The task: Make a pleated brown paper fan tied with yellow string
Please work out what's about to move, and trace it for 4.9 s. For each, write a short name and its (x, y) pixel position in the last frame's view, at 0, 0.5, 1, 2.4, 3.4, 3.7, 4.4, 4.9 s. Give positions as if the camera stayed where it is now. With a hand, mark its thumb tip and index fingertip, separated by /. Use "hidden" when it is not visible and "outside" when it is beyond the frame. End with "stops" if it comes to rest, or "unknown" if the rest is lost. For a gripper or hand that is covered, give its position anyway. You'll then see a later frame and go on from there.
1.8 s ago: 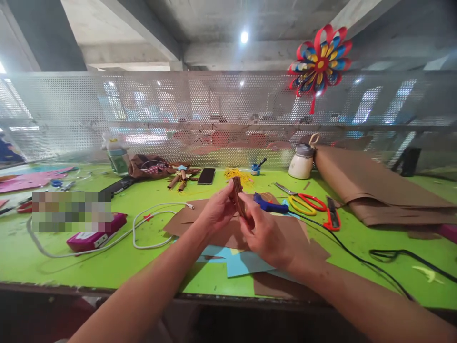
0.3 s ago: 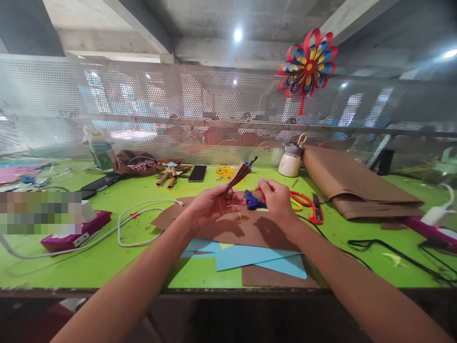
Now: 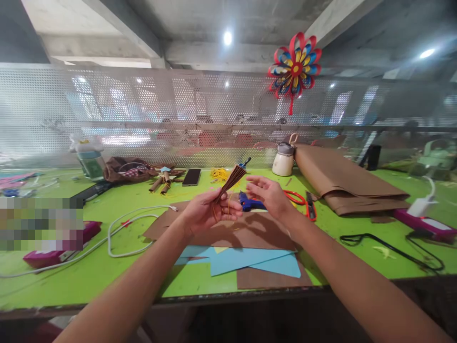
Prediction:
pleated brown paper: (231, 181) (238, 189) (233, 190) (237, 207) (236, 205) (237, 207) (242, 204) (245, 209)
yellow string: (230, 208) (232, 224) (228, 223) hidden hidden hidden hidden (236, 226)
left hand: (222, 190)/(225, 201) (227, 195)/(241, 203) (225, 195)/(230, 202) (232, 205)/(242, 212) (232, 205)/(241, 211) (234, 206)/(236, 215) (237, 204)/(245, 212) (243, 214)/(249, 219)
right hand: (249, 185)/(247, 182) (253, 183)/(252, 184) (261, 177)/(260, 179) (244, 200)/(237, 194) (268, 173)/(268, 183) (267, 173)/(267, 181) (271, 171)/(273, 179) (273, 170)/(274, 179)

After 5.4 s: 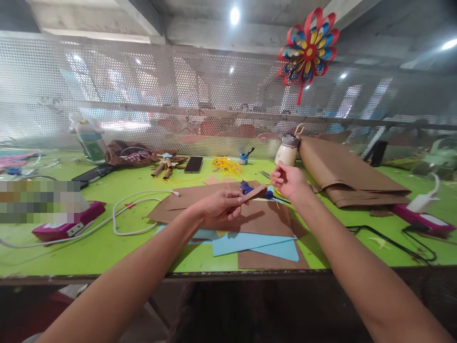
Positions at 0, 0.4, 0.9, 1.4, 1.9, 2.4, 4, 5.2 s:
pleated brown paper: (248, 196) (250, 197) (251, 197) (254, 190) (248, 205) (244, 213) (241, 190) hidden
yellow string: (271, 200) (276, 201) (276, 203) (268, 202) (261, 208) (231, 194) hidden hidden
left hand: (247, 200)/(250, 206) (250, 200)/(251, 206) (251, 199)/(253, 206) (244, 205)/(246, 204) (246, 205)/(252, 210) (250, 206)/(258, 213) (246, 197)/(245, 201) unknown
right hand: (277, 163)/(280, 169) (279, 164)/(282, 169) (280, 165)/(284, 170) (273, 163)/(277, 171) (267, 161)/(268, 174) (257, 167)/(257, 178) (290, 154)/(290, 161) outside/(81, 328)

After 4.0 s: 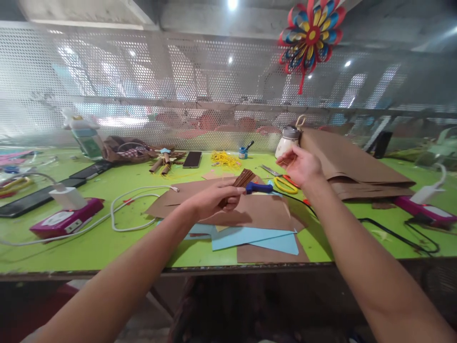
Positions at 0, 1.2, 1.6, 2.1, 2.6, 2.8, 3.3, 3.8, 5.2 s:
pleated brown paper: (239, 184) hidden (187, 170) (223, 177) (221, 184) (221, 187) (222, 186) (224, 190) (213, 189)
yellow string: hidden hidden (187, 231) (201, 235) (202, 228) (199, 231) (199, 234) (199, 235) (203, 235)
right hand: (291, 146)/(290, 153) outside/(71, 328) (232, 266)/(227, 260) (235, 166)/(237, 173) (231, 169)/(230, 169) (233, 173)/(230, 166) (232, 184)/(227, 167) (229, 190)/(220, 174) (217, 157)/(220, 161)

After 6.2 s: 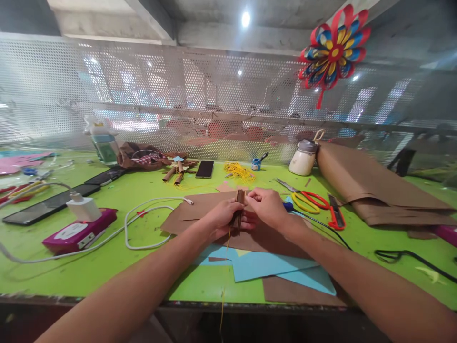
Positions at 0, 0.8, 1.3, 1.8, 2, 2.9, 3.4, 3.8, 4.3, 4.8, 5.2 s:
pleated brown paper: (238, 209) (238, 211) (243, 213) (245, 214) (246, 214) (237, 207) (239, 206) (237, 205) (241, 203) (242, 201) (235, 198)
yellow string: (228, 243) (229, 253) (234, 256) (232, 255) (232, 253) (227, 243) (240, 233) (243, 240) (243, 233) (237, 236) (246, 225)
left hand: (246, 210)/(250, 203) (246, 212)/(250, 207) (252, 213)/(256, 211) (253, 216)/(262, 224) (255, 218)/(261, 225) (248, 211)/(249, 213) (247, 208)/(247, 206) (244, 207)/(242, 202) (252, 205)/(251, 202) (254, 201)/(252, 202) (242, 192)/(246, 198)
right hand: (248, 197)/(248, 203) (252, 196)/(252, 202) (254, 194)/(254, 199) (260, 186)/(261, 192) (263, 178)/(265, 183) (237, 246)/(236, 253) (260, 273)/(273, 280) (314, 335)/(299, 333) (254, 181)/(251, 192) (247, 176)/(246, 184) (251, 192)/(249, 209)

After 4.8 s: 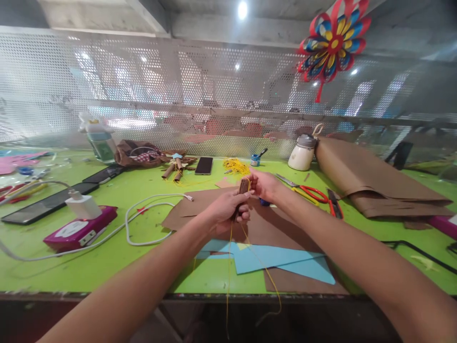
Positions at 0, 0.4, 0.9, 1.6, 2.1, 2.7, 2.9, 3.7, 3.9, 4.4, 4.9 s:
pleated brown paper: (241, 195) (235, 193) (231, 192) (233, 194) (233, 193) (231, 190) (234, 187) (246, 218) (253, 198) (256, 286) (258, 202)
yellow string: (238, 231) (246, 220) (243, 209) (240, 218) (240, 222) (235, 230) (232, 230) (260, 244) (236, 248) (191, 224) (240, 199)
left hand: (254, 195)/(252, 197) (242, 187)/(246, 192) (237, 185)/(242, 189) (236, 185)/(241, 191) (236, 185)/(241, 190) (237, 181)/(238, 188) (243, 185)/(240, 192) (262, 214)/(263, 228) (247, 211)/(253, 214) (188, 160)/(194, 158) (197, 169)/(200, 169)
right hand: (246, 171)/(245, 180) (250, 187)/(249, 204) (243, 214)/(250, 231) (238, 218)/(239, 233) (237, 221)/(237, 238) (240, 223)/(241, 240) (254, 210)/(257, 222) (266, 212)/(259, 215) (275, 200)/(269, 202) (298, 298)/(300, 310) (260, 208)/(264, 217)

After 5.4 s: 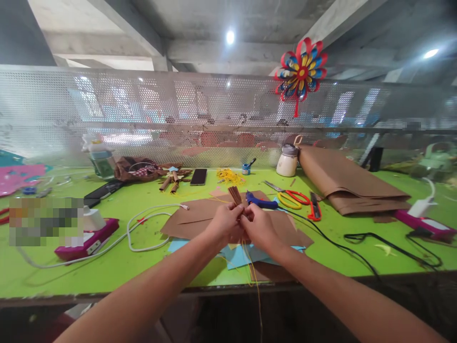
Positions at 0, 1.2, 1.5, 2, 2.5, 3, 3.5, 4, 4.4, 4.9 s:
pleated brown paper: (237, 202) (228, 198) (217, 196) (221, 198) (231, 203) (237, 208) (237, 216) (239, 215) (240, 217) (230, 208)
yellow string: (248, 252) (227, 239) (221, 239) (222, 243) (223, 243) (224, 252) (225, 259) (226, 262) (224, 262) (225, 249)
left hand: (247, 206)/(247, 209) (231, 201)/(235, 209) (223, 197)/(227, 200) (224, 198)/(229, 196) (236, 205)/(239, 207) (243, 212)/(245, 216) (242, 211)/(245, 225) (242, 216)/(248, 222) (244, 217)/(248, 223) (233, 210)/(236, 216)
right hand: (239, 213)/(243, 218) (237, 203)/(237, 211) (233, 210)/(237, 221) (223, 231)/(228, 245) (242, 198)/(242, 203) (243, 200)/(242, 194) (246, 204)/(242, 197) (247, 203)/(244, 198) (243, 197)/(245, 201) (246, 189)/(245, 195)

